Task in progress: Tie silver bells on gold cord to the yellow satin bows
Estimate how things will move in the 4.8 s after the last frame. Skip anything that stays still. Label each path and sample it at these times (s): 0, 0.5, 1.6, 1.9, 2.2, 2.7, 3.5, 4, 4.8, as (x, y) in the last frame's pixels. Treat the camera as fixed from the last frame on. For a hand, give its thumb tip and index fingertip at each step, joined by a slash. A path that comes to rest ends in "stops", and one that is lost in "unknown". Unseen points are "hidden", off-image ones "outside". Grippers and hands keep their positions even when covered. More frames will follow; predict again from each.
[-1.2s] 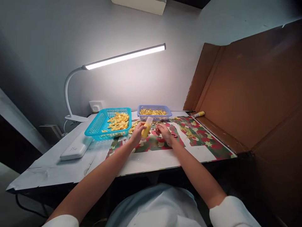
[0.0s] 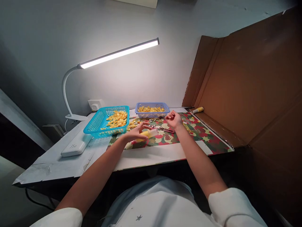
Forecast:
yellow thread spool: (148, 134) (142, 123) (124, 129) (129, 141) (115, 128) (121, 126) (128, 143) (117, 130) hidden
left hand: (148, 138)/(149, 126) (142, 128)/(144, 124) (124, 121)/(127, 125) (132, 135)/(129, 138) (118, 122)/(116, 128) (122, 119)/(122, 125) (133, 139)/(129, 143) (118, 124)/(120, 130) unknown
right hand: (171, 110)/(174, 114) (193, 113)/(200, 121) (204, 107)/(209, 116) (215, 104)/(216, 113) (223, 108)/(225, 118) (154, 133)/(152, 126) (151, 104)/(159, 112) (176, 107)/(184, 116) (201, 109)/(208, 116)

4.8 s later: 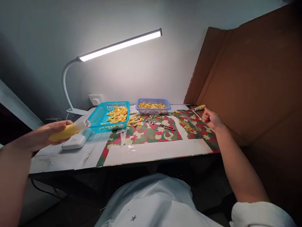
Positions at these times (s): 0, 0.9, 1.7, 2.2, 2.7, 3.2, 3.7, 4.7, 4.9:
yellow thread spool: hidden hidden hidden outside (24, 63) (122, 79) (134, 84) (144, 90) (142, 89)
red thread snips: (168, 128) (168, 128) (168, 128) (168, 128) (168, 128) (166, 126) (153, 115) (148, 100) (151, 105)
right hand: (203, 106)/(211, 114) (253, 33)/(250, 47) unknown

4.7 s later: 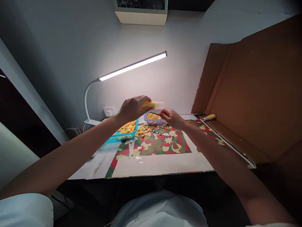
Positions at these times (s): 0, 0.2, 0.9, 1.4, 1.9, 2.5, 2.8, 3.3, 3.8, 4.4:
yellow thread spool: (152, 105) (151, 104) (191, 136) (194, 136) (208, 118) (225, 122) stops
red thread snips: (156, 113) (158, 118) (195, 118) (203, 116) (216, 104) (234, 110) (222, 116) (202, 126) (179, 137) (179, 137)
left hand: (153, 107)/(150, 103) (152, 105)/(148, 102) (191, 124)/(188, 124) (195, 141)/(188, 134) (197, 125)/(190, 116) (159, 129)/(158, 127) (143, 141)/(140, 138) (120, 154)/(120, 150) (113, 130)/(112, 134) (106, 115)/(101, 123)
right hand: (157, 114)/(161, 118) (160, 120)/(162, 120) (187, 118)/(191, 123) (194, 118)/(200, 124) (207, 109)/(214, 109) (224, 115)/(231, 114) (189, 122)/(191, 125) (167, 141)/(166, 139) (147, 139)/(149, 139) (149, 128)/(158, 132)

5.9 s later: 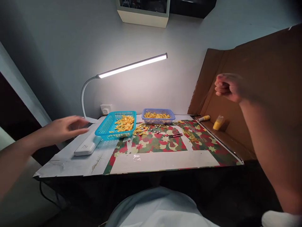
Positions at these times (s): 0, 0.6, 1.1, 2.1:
right hand: (214, 77)/(227, 84) (194, 95)/(201, 97) (150, 137)/(158, 138) (128, 117)/(128, 121)

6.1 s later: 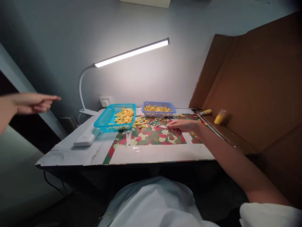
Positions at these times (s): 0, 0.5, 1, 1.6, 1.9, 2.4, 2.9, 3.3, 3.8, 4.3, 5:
right hand: (166, 127)/(175, 130) (169, 138)/(178, 140) (168, 141)/(176, 142) (162, 140)/(169, 144) (162, 144)/(163, 143) (160, 141)/(160, 144) (158, 147)/(159, 149) (160, 142)/(161, 145) (164, 136)/(166, 140) (157, 140)/(157, 140) (168, 118)/(168, 119)

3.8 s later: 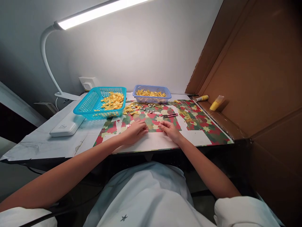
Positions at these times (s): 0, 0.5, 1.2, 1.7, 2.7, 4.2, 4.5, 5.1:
length of thin yellow thread: hidden hidden (144, 108) (164, 101) (134, 115) (135, 122) (134, 122) (116, 114)
left hand: (148, 130)/(146, 134) (153, 128)/(149, 132) (118, 116)/(119, 115) (140, 112)/(138, 121) (131, 116)/(127, 127) (112, 116)/(107, 126) (111, 116)/(107, 126) (113, 111)/(108, 122)
right hand: (158, 124)/(160, 128) (150, 128)/(150, 128) (163, 103)/(163, 105) (183, 86)/(184, 88) (137, 121)/(137, 117) (159, 127)/(160, 126) (160, 128)/(160, 127) (114, 115)/(127, 121)

